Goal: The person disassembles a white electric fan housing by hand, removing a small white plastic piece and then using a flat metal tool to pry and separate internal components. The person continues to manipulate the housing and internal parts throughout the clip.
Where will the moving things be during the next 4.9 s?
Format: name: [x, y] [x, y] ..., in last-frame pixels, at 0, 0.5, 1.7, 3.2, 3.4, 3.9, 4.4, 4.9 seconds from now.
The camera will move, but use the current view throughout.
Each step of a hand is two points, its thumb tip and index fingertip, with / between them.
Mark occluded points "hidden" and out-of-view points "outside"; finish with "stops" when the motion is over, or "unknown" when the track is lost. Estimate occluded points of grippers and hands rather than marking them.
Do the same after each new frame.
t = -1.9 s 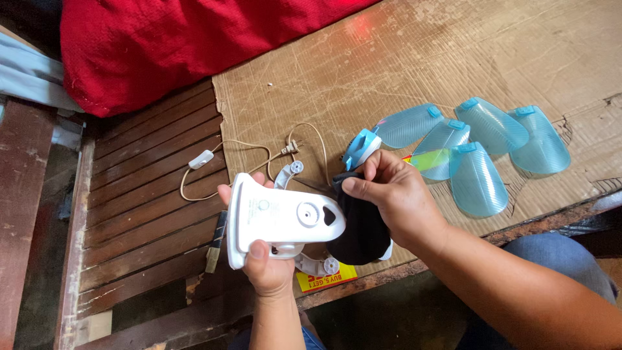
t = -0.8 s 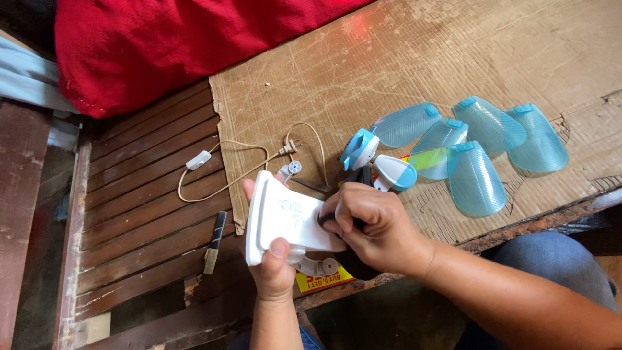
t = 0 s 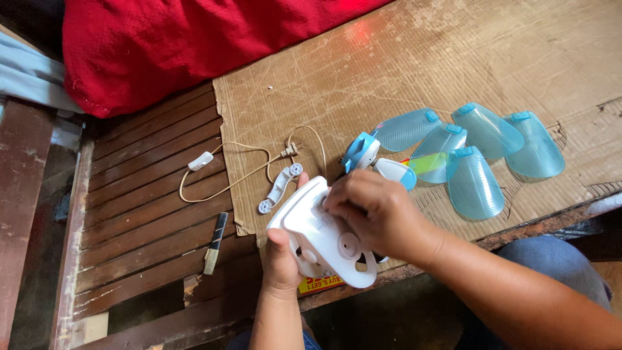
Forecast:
white plastic fan clamp base: [321, 233] [327, 235] [337, 238] [335, 236] [330, 235] [318, 215] [303, 221] [308, 210]
black cloth: [362, 219] [344, 194] [371, 229] [371, 236] [333, 207] [339, 188] [335, 191] [362, 200]
left hand: [272, 237]/[307, 180] [294, 240]/[318, 183] [333, 274]/[330, 187] [324, 264]/[323, 184] [314, 249]/[323, 182] [305, 226]/[308, 186] [283, 217]/[297, 191] [298, 213]/[306, 193]
right hand: [331, 210]/[333, 205] [334, 216]/[335, 213] [347, 195]/[345, 197] [346, 194]/[341, 195] [337, 223]/[330, 220] [327, 249]/[317, 237] [336, 241]/[322, 232] [325, 262]/[315, 252]

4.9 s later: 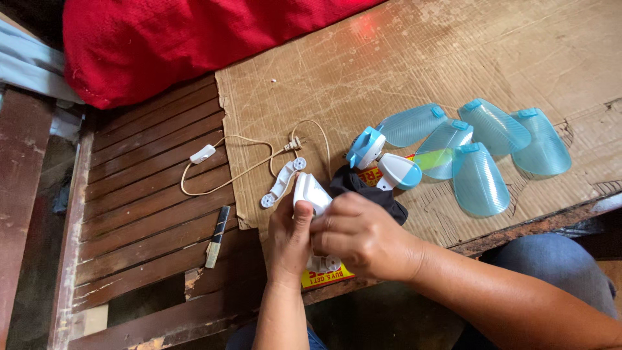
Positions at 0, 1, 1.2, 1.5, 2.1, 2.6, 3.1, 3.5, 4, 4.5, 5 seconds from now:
white plastic fan clamp base: [312, 204] [304, 214] [304, 211] [298, 213] [296, 198] [308, 198] [266, 198] [280, 197] [290, 198] [309, 208] [307, 210]
black cloth: [367, 194] [365, 198] [366, 200] [362, 197] [347, 226] [345, 225] [346, 225] [346, 223] [343, 234] [368, 212] [345, 190]
left hand: [302, 207]/[309, 188] [270, 196]/[297, 201] [273, 198]/[299, 198] [260, 196]/[287, 186] [282, 196]/[283, 171] [302, 205]/[304, 182] [239, 201]/[254, 178] [254, 192]/[265, 174] [269, 199]/[282, 180] [282, 209]/[304, 185] [276, 202]/[303, 189]
right hand: [329, 256]/[319, 246] [328, 269]/[313, 250] [316, 274]/[304, 256] [336, 259]/[319, 243] [350, 215]/[339, 220] [337, 217]/[335, 214] [346, 219]/[338, 221] [339, 205]/[340, 207] [336, 215]/[333, 219] [359, 166]/[361, 161] [337, 222]/[335, 220]

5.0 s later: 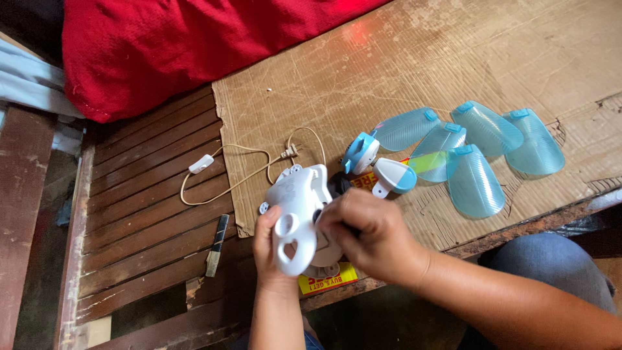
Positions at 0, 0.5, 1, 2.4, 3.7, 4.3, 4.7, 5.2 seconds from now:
white plastic fan clamp base: [301, 216] [320, 229] [325, 231] [295, 223] [304, 225] [309, 228] [314, 228] [302, 227]
black cloth: [336, 194] [364, 234] [364, 239] [348, 239] [348, 203] [352, 201] [354, 198] [343, 203]
left hand: [270, 209]/[297, 195] [301, 222]/[307, 189] [313, 226]/[308, 191] [266, 218]/[300, 190] [281, 219]/[305, 184] [290, 224]/[298, 185] [296, 224]/[297, 182] [282, 225]/[287, 181]
right hand: [329, 227]/[327, 226] [342, 183]/[339, 182] [336, 200]/[334, 198] [327, 208]/[322, 201] [331, 201]/[328, 195] [332, 196]/[339, 190] [341, 197]/[352, 194] [323, 197]/[334, 189]

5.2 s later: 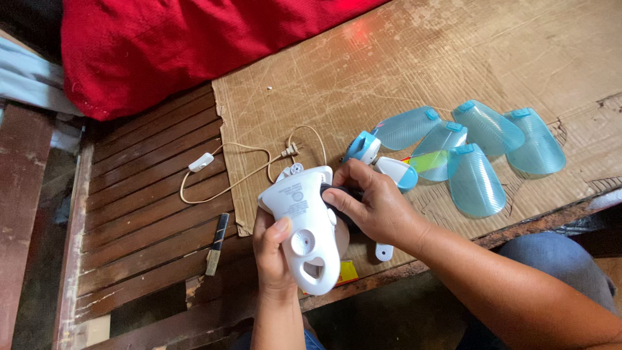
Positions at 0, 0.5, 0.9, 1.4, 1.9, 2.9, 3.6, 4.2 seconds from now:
white plastic fan clamp base: [304, 227] [301, 226] [312, 226] [311, 232] [303, 229] [292, 221] [276, 210] [294, 210]
black cloth: [345, 202] [353, 221] [354, 216] [362, 209] [351, 206] [345, 228] [353, 214] [377, 215]
left hand: [284, 223]/[289, 180] [279, 224]/[287, 184] [294, 223]/[294, 181] [295, 225]/[295, 186] [280, 225]/[295, 183] [262, 218]/[288, 194] [246, 210]/[262, 191] [266, 199]/[281, 188]
right hand: [325, 196]/[336, 188] [330, 193]/[337, 189] [335, 195]/[341, 188] [351, 174]/[365, 174] [336, 186]/[338, 178] [327, 208]/[323, 201] [323, 232]/[315, 225] [319, 237]/[303, 223]

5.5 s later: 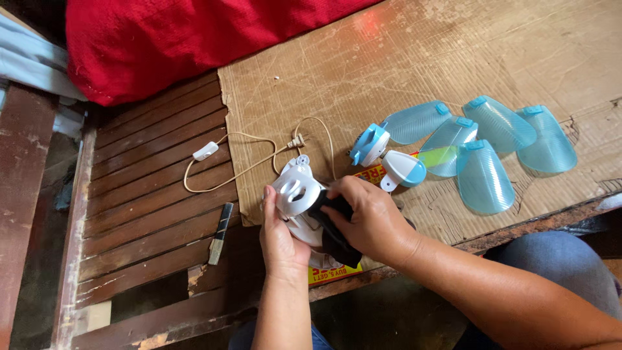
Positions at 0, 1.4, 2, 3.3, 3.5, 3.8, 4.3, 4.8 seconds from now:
white plastic fan clamp base: [296, 199] [289, 199] [293, 202] [292, 194] [291, 193] [283, 198] [287, 199] [288, 199]
black cloth: [335, 228] [360, 216] [347, 239] [330, 249] [361, 222] [337, 223] [331, 232] [333, 232]
left hand: [265, 188]/[287, 179] [262, 188]/[282, 179] [262, 187]/[274, 180] [264, 189]/[285, 175] [260, 190]/[279, 178] [244, 190]/[259, 176] [254, 190]/[274, 173] [256, 190]/[274, 175]
right hand: [325, 210]/[331, 194] [316, 252]/[300, 225] [344, 241]/[335, 236] [320, 244]/[301, 221] [313, 254]/[300, 237] [335, 211]/[327, 199] [323, 220]/[314, 206] [330, 215]/[321, 201]

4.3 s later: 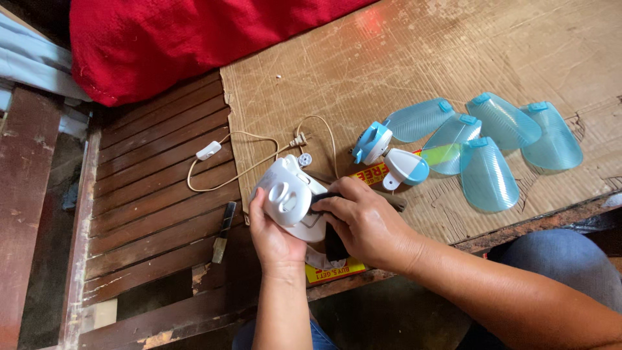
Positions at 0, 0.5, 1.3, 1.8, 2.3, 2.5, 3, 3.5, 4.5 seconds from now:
white plastic fan clamp base: [290, 198] [291, 198] [288, 198] [305, 202] [291, 199] [287, 199] [295, 198] [295, 195] [306, 193]
black cloth: [334, 231] [336, 232] [339, 226] [354, 215] [342, 235] [336, 247] [321, 245] [322, 250] [337, 255]
left hand: [256, 190]/[276, 173] [258, 190]/[277, 174] [250, 194]/[272, 174] [266, 187]/[290, 173] [240, 194]/[289, 160] [226, 202]/[270, 165] [242, 207]/[279, 175] [244, 213]/[283, 176] [271, 206]/[300, 175]
right hand: [326, 220]/[317, 205] [333, 215]/[324, 201] [336, 212]/[328, 203] [337, 193]/[330, 187] [329, 212]/[326, 197] [321, 233]/[319, 224] [317, 245]/[312, 232] [314, 248]/[298, 227] [323, 234]/[318, 223]

